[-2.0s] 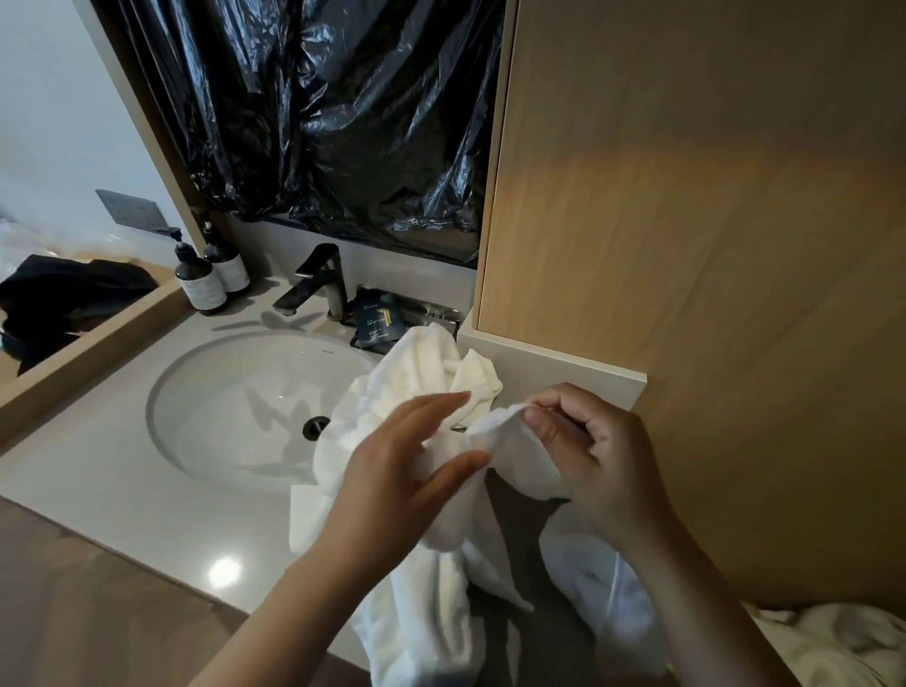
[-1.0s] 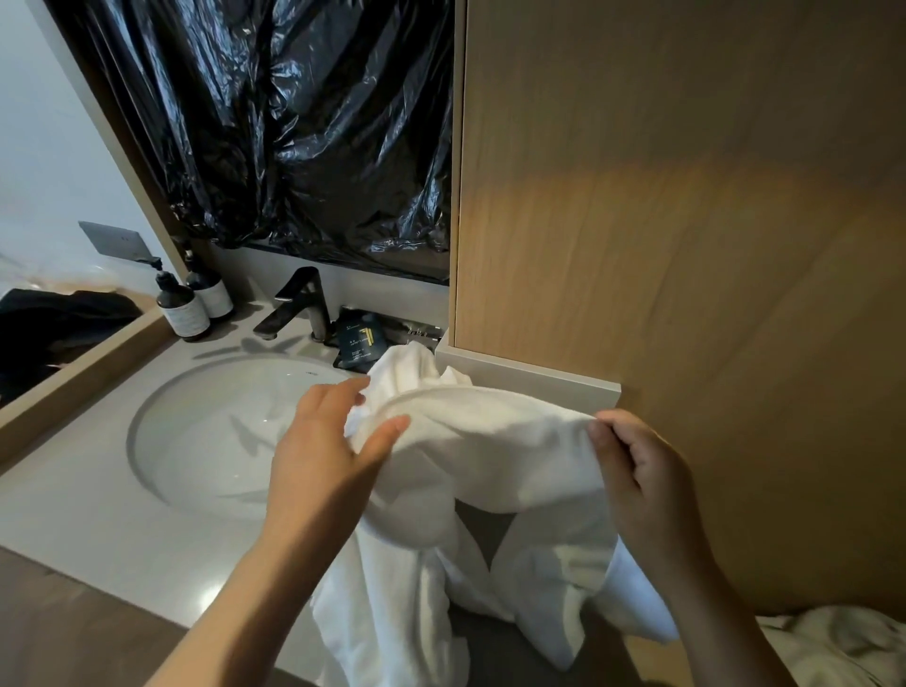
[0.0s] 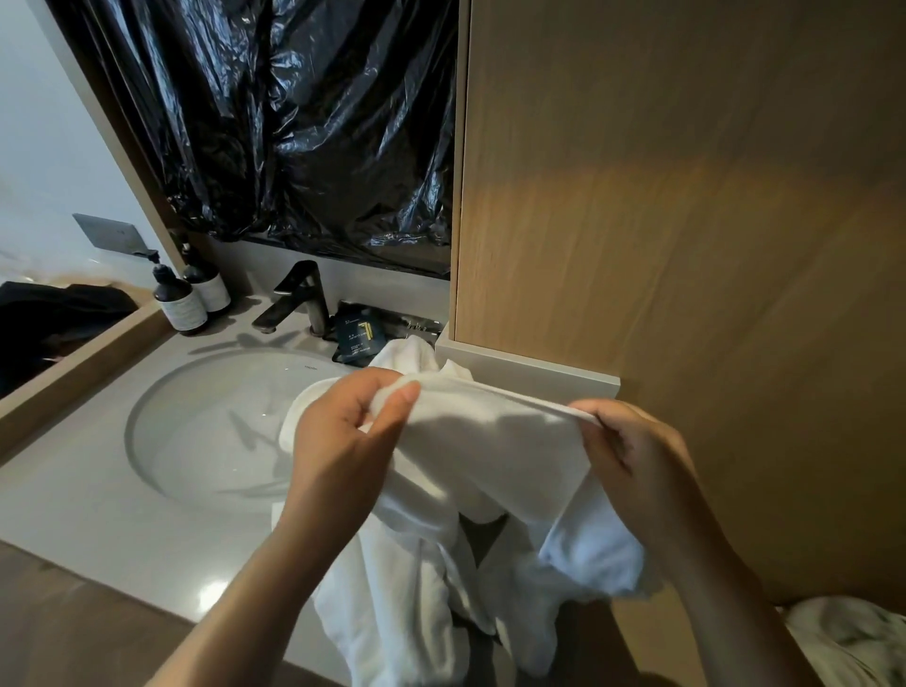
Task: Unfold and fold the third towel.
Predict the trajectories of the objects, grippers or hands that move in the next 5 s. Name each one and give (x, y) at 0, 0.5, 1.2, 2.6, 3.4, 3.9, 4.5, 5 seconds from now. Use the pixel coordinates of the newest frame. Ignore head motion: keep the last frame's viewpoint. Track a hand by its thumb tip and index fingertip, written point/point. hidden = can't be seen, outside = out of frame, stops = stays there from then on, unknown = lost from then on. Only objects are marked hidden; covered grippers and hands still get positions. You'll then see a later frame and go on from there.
white hand towel: (495, 467) (482, 467) (492, 484) (457, 459) (460, 472) (469, 477) (467, 477) (473, 496)
left hand: (406, 381)/(415, 405) (366, 385)/(361, 369) (455, 417)/(453, 433) (398, 445)/(414, 458) (425, 418)/(440, 406) (453, 428)/(462, 423) (455, 434)/(458, 418) (440, 415)/(454, 399)
right hand: (580, 418)/(558, 417) (599, 423)/(585, 442) (551, 427)/(531, 423) (519, 451)/(496, 413) (497, 442)/(485, 439) (472, 426)/(472, 426) (462, 421)/(462, 418) (465, 410)/(455, 402)

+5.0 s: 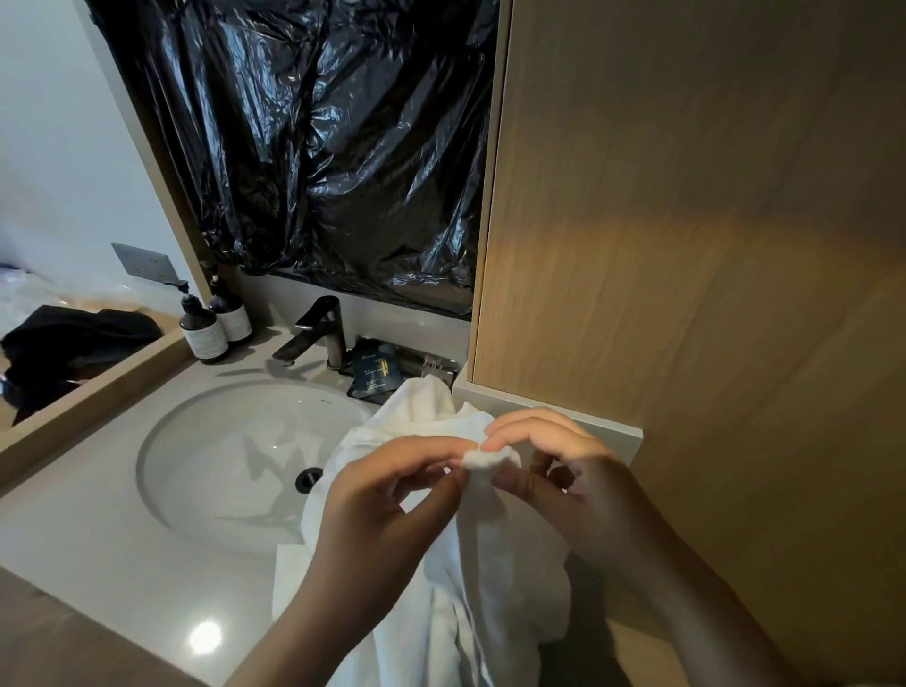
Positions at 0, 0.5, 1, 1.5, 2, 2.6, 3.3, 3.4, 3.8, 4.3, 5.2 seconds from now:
white hand towel: (495, 559) (518, 539) (530, 484) (482, 494) (467, 497) (483, 474) (481, 480) (480, 482) (512, 453) (535, 364) (514, 502)
left hand: (462, 468)/(478, 452) (495, 413)/(512, 398) (504, 269)/(520, 277) (430, 263)/(444, 283) (406, 264)/(420, 284) (376, 267)/(388, 280) (356, 275)/(370, 294) (351, 276)/(363, 290) (357, 247)/(366, 259) (341, 148)/(346, 157) (508, 368)/(513, 375)
right hand: (489, 465)/(478, 454) (518, 419)/(529, 418) (579, 378)/(587, 406) (594, 467)/(595, 484) (579, 502)/(575, 487) (642, 477)/(657, 467) (659, 466)/(657, 467) (663, 467)/(669, 479) (723, 369)/(741, 402) (794, 252)/(803, 244) (595, 412)/(590, 381)

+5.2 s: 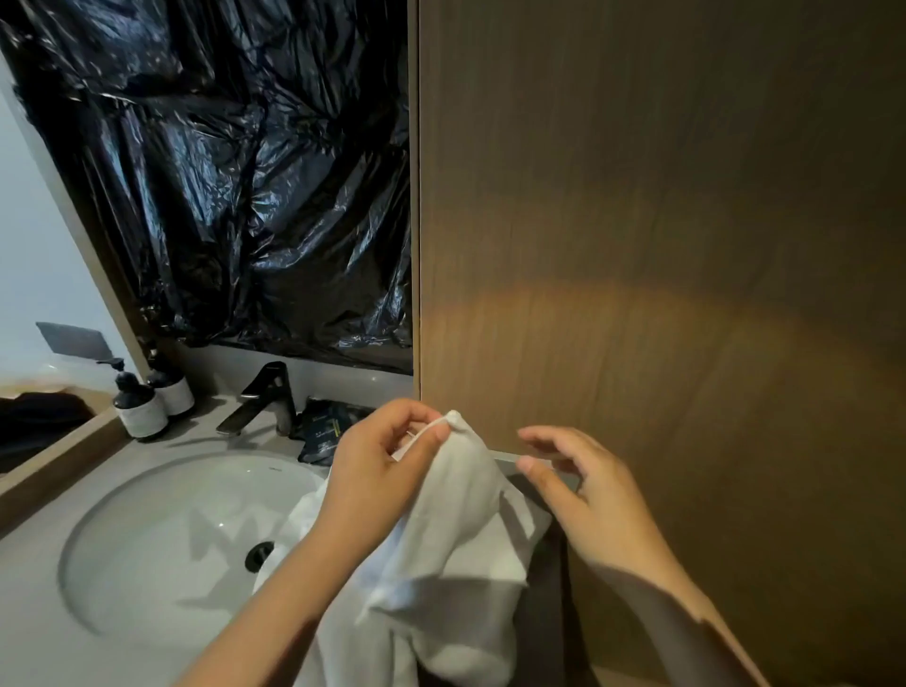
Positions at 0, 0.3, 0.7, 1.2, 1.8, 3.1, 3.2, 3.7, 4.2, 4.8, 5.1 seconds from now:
white hand towel: (453, 552) (463, 582) (465, 582) (470, 593) (486, 580) (490, 637) (493, 638) (539, 592) (503, 534) (485, 513) (488, 546)
left hand: (440, 425)/(444, 432) (467, 484)/(470, 480) (460, 513)/(455, 512) (472, 545)/(450, 557) (427, 542)/(409, 561) (478, 527)/(486, 532) (482, 529)/(487, 534) (451, 554)/(435, 555) (379, 430)/(377, 443) (364, 390)/(370, 392) (381, 406)/(383, 410)
right hand: (519, 458)/(513, 430) (502, 507)/(492, 492) (515, 505)/(504, 520) (517, 509)/(506, 520) (589, 486)/(572, 488) (484, 542)/(471, 533) (481, 539)/(486, 543) (564, 474)/(571, 480) (602, 414)/(604, 420) (612, 404)/(616, 391) (607, 420)/(600, 412)

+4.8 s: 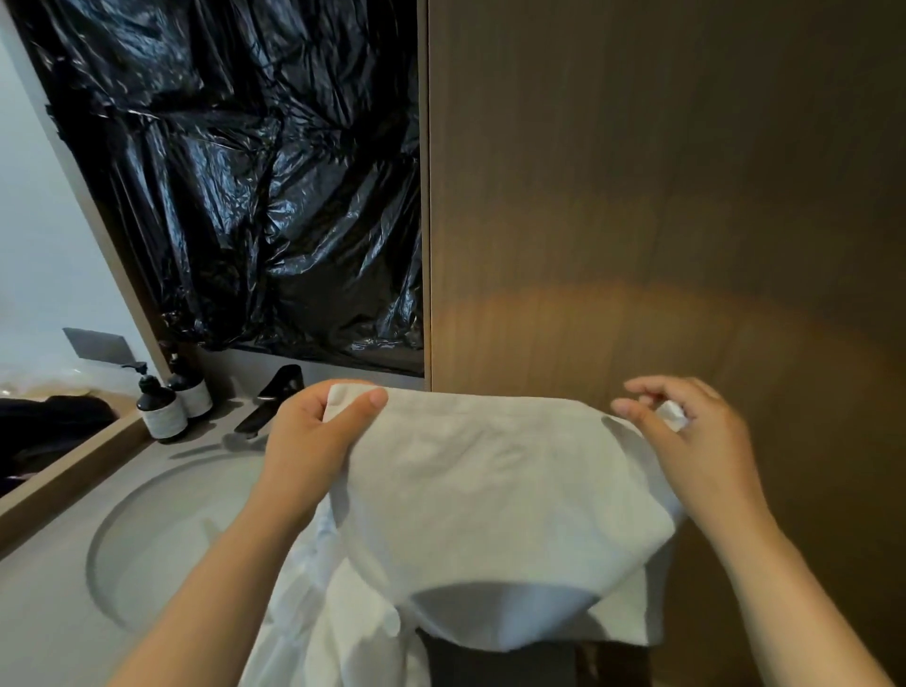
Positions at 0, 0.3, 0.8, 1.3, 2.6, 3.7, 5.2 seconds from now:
white hand towel: (495, 510) (498, 542) (509, 583) (485, 625) (473, 628) (491, 613) (552, 466)
left hand: (379, 391)/(384, 393) (395, 406)/(397, 410) (463, 465)/(457, 450) (463, 520)/(458, 516) (448, 520)/(445, 533) (467, 530)/(456, 556) (362, 403)/(357, 393)
right hand: (619, 404)/(624, 391) (615, 421)/(608, 412) (557, 464)/(548, 428) (476, 511)/(474, 514) (476, 522)/(470, 524) (504, 471)/(490, 475) (738, 282)/(722, 277)

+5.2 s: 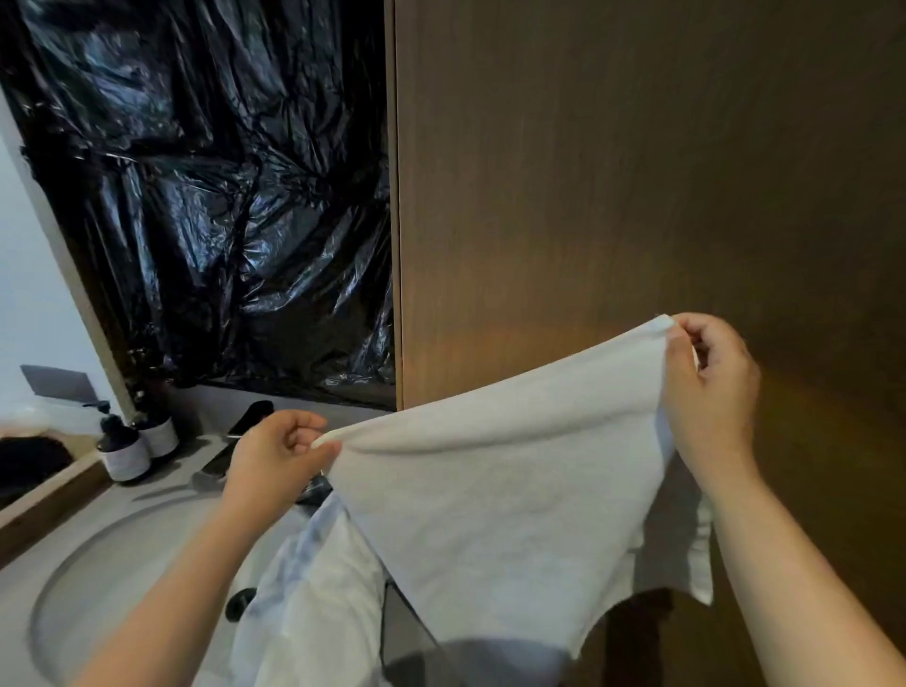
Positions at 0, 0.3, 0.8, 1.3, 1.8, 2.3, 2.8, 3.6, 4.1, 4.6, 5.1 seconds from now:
white hand towel: (517, 503) (514, 473) (489, 506) (486, 491) (501, 564) (474, 611) (460, 629) (459, 638) (459, 645) (459, 655) (459, 625)
left hand: (333, 443)/(328, 434) (316, 376)/(321, 386) (330, 373)/(329, 380) (349, 382)/(347, 395) (411, 415)/(407, 435) (439, 492)/(448, 501) (441, 513)/(451, 518) (438, 521)/(450, 529) (446, 539)/(459, 543) (447, 549)/(448, 554) (420, 524)/(429, 518)
right hand: (677, 327)/(663, 322) (677, 336)/(673, 327) (664, 364)/(658, 368) (656, 384)/(653, 394) (594, 425)/(598, 443) (501, 501)/(509, 508) (487, 514)/(478, 495) (472, 532)/(490, 547) (471, 535)/(488, 552) (463, 536)/(485, 560) (491, 523)/(492, 540)

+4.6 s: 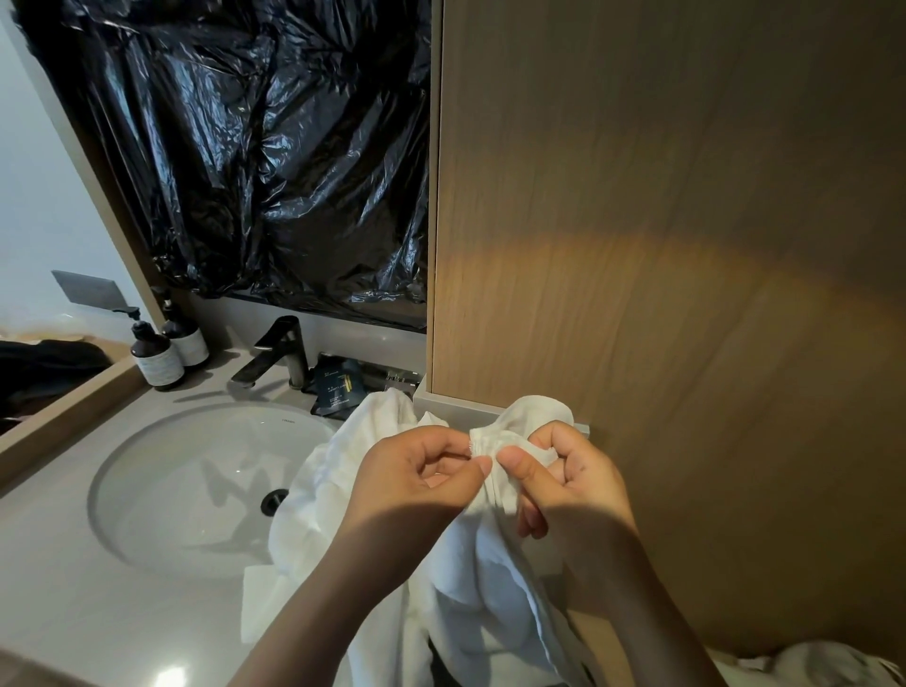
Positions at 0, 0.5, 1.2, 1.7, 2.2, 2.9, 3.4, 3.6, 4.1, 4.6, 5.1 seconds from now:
white hand towel: (493, 559) (494, 533) (523, 411) (525, 438) (533, 448) (561, 464) (575, 496) (579, 490) (589, 482) (616, 447) (489, 497)
left hand: (483, 460)/(484, 465) (456, 434)/(467, 428) (408, 285)/(427, 279) (423, 281)/(443, 274) (451, 295)/(464, 292) (547, 351)/(557, 338) (574, 381)/(574, 357) (558, 420)/(541, 392) (534, 447)/(541, 429) (503, 491)/(489, 508) (412, 420)/(365, 433)
right hand: (500, 450)/(521, 474) (533, 438)/(531, 455) (640, 302)/(659, 317) (656, 295)/(642, 269) (685, 324)/(678, 339) (615, 359)/(596, 294) (604, 363)/(586, 366) (631, 336)/(615, 347) (632, 326)/(617, 331) (690, 278)/(679, 280) (689, 356)/(670, 365)

